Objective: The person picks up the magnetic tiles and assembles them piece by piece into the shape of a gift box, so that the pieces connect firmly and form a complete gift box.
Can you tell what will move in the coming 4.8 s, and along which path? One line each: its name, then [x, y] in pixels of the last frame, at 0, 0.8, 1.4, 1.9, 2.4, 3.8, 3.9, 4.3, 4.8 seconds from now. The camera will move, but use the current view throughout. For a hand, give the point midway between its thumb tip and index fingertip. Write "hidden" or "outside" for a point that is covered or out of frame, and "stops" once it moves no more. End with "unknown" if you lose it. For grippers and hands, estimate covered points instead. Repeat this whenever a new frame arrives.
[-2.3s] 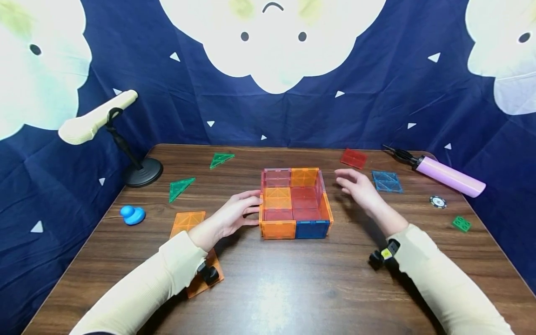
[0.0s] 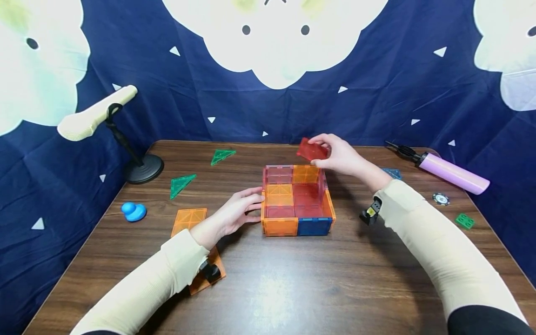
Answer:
red square magnetic tile: [312, 151] [278, 178] stops
blue square magnetic tile: [391, 175] [391, 175] [391, 175] [391, 175] [390, 178] [310, 176] stops
left hand: [256, 194] [256, 194] [258, 181] [259, 176] [258, 176] [259, 177] [259, 177] [240, 181] [194, 222]
right hand: [304, 154] [270, 181] [290, 167] [357, 172] [379, 180] [301, 176] [301, 175] [311, 173] [314, 175]

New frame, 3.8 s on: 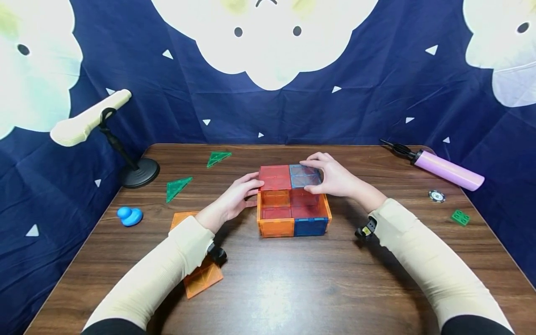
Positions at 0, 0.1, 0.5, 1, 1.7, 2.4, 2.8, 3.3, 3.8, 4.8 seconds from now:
orange square magnetic tile: [183, 221] [183, 221] [183, 221] [191, 224] [216, 209] [236, 191] [270, 205] stops
orange square magnetic tile: [203, 275] [203, 275] [203, 275] [203, 275] [203, 275] [203, 275] [203, 275] [203, 275] [203, 275] [224, 247]
left hand: [254, 178] [254, 178] [236, 183] [190, 224] [210, 213] [233, 195] [266, 210] [270, 210] [232, 222] [226, 240]
right hand: [297, 176] [296, 176] [306, 173] stops

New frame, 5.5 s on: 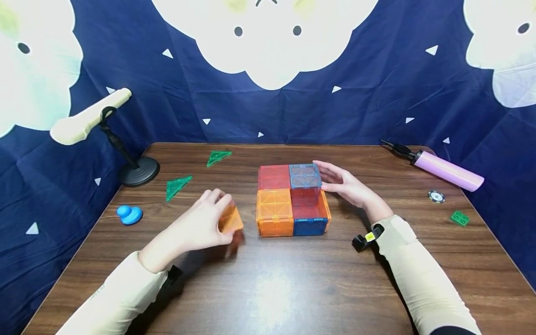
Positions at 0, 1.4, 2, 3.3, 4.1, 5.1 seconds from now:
red square magnetic tile: [274, 177] [274, 177] [274, 177] [266, 187] [274, 198] [279, 200]
blue square magnetic tile: [305, 176] [305, 176] [305, 176] [285, 169] [280, 173] [281, 172]
orange square magnetic tile: [274, 204] [274, 204] [274, 204] [288, 208] [306, 206] [313, 201]
orange square magnetic tile: [228, 220] [316, 206] [315, 205] [309, 186] [310, 179] [309, 174]
left hand: [225, 223] [315, 209] [313, 207] [241, 191] [255, 193] [187, 193]
right hand: [311, 174] [319, 201] [319, 201] [323, 185] [319, 192] [318, 187]

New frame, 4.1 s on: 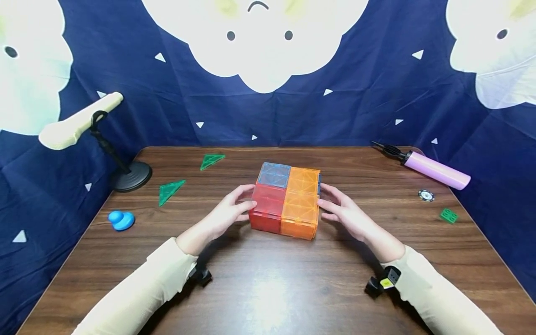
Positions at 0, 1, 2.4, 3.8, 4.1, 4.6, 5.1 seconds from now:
green triangular magnetic tile: [169, 191] [172, 187] [218, 199] [277, 182] stops
green triangular magnetic tile: [210, 160] [210, 160] [210, 160] [210, 160] [210, 160] [218, 158] [223, 170]
left hand: [249, 196] [181, 197] [206, 198] [265, 180] [264, 171] [214, 159] [215, 179]

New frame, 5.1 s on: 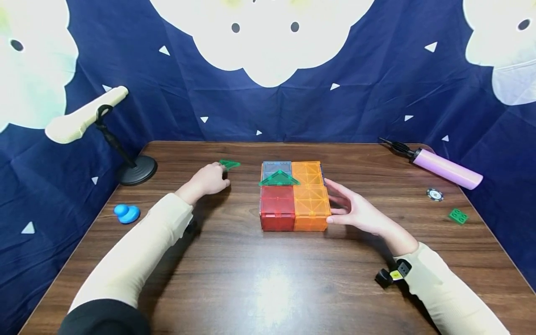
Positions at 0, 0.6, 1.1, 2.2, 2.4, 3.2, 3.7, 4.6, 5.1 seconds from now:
green triangular magnetic tile: [227, 166] [232, 175] [229, 177] [267, 154] [290, 157] [311, 178] [311, 177] [311, 178] [315, 180]
left hand: [219, 175] [220, 175] [218, 178] [251, 152] [276, 154] [297, 173] [299, 175] stops

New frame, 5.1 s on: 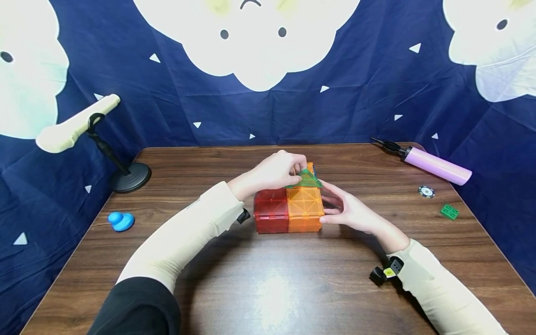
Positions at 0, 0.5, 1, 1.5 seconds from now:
left hand: [295, 176] [296, 180] [292, 171] [245, 194]

